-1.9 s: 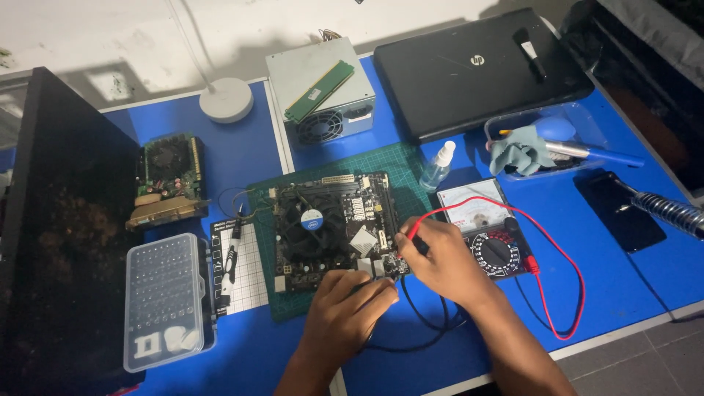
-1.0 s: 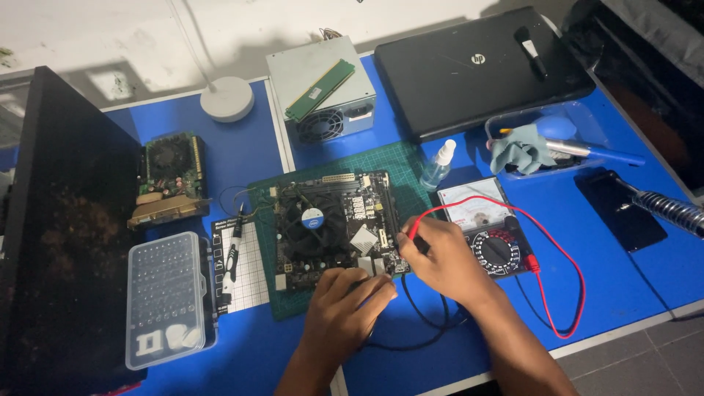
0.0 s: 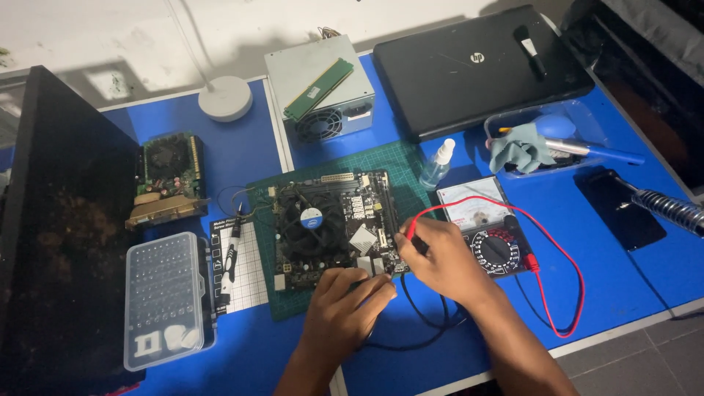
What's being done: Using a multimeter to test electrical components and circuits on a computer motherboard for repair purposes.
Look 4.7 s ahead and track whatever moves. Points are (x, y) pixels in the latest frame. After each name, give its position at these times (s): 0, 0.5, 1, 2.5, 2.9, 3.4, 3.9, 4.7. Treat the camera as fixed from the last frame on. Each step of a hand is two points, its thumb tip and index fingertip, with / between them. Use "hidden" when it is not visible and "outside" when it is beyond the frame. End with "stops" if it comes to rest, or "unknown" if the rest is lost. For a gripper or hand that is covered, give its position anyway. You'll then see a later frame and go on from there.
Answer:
black multimeter probe: (371, 280) (371, 280) (371, 280) (371, 280) (381, 282) stops

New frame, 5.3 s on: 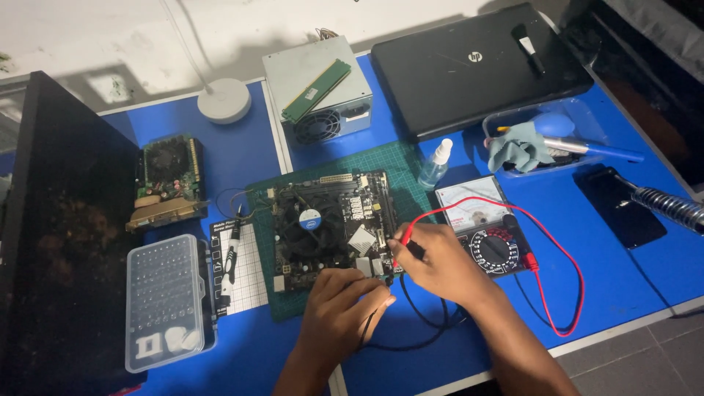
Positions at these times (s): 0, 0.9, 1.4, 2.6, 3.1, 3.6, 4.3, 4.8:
right hand: (391, 240)/(402, 255) (392, 240)/(401, 255) (392, 241)/(401, 256) (391, 240)/(400, 256) (392, 239)/(403, 255) (391, 239)/(402, 257) (392, 241)/(400, 257) (406, 233)/(422, 251)

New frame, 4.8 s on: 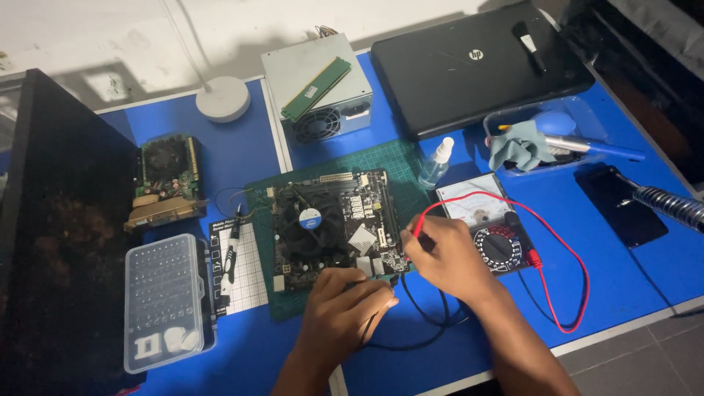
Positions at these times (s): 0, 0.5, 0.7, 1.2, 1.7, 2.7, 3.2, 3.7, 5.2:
right hand: (406, 232)/(423, 251) (402, 235)/(416, 256) (401, 239)/(414, 257) (400, 238)/(415, 256) (400, 239)/(414, 257) (400, 238)/(415, 256) (400, 239)/(414, 257) (400, 238)/(411, 256) (403, 232)/(408, 252)

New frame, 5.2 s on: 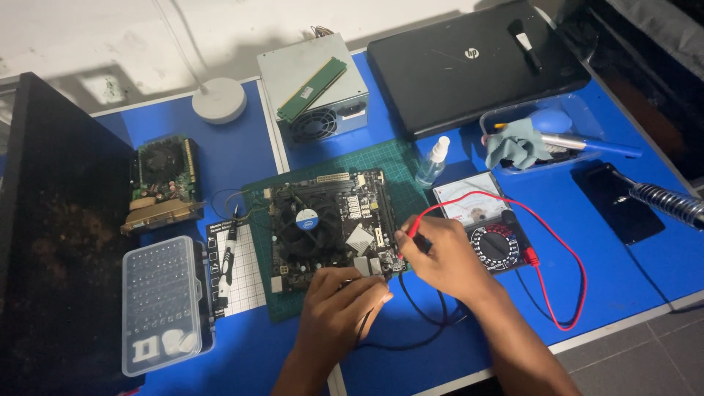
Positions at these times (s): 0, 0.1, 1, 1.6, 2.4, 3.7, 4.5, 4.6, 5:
right hand: (400, 232)/(405, 251) (400, 233)/(405, 250) (404, 231)/(414, 252) stops

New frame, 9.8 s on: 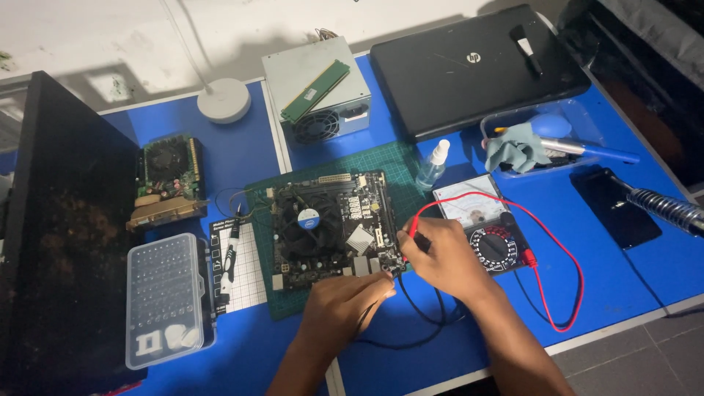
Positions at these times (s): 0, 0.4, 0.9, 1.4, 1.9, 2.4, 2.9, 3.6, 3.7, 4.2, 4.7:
red multimeter probe: (412, 229) (413, 229) (414, 228) (413, 229) (413, 229) (414, 229) (414, 229) (427, 220) stops
black multimeter probe: (384, 284) (384, 284) (384, 283) (384, 283) (385, 283) (384, 283) (384, 283) (372, 287) (370, 287) (358, 278) (387, 271)
left hand: (390, 288)/(389, 293) (391, 289)/(389, 291) (391, 288)/(389, 290) (389, 289)/(390, 291) (391, 288)/(389, 293) (392, 287)/(391, 291) (392, 285)/(389, 293) (386, 290)/(380, 284) (383, 288)/(378, 284) (366, 280)/(365, 274) (396, 272)/(394, 272)
right hand: (402, 232)/(416, 253) (403, 232)/(421, 253) (404, 229)/(421, 250) (402, 231)/(418, 252) (403, 233)/(419, 252) (404, 230)/(420, 251) (404, 231)/(420, 251) (418, 214)/(418, 219) (418, 214)/(419, 220) (414, 215)/(418, 220) (414, 213)/(417, 226)

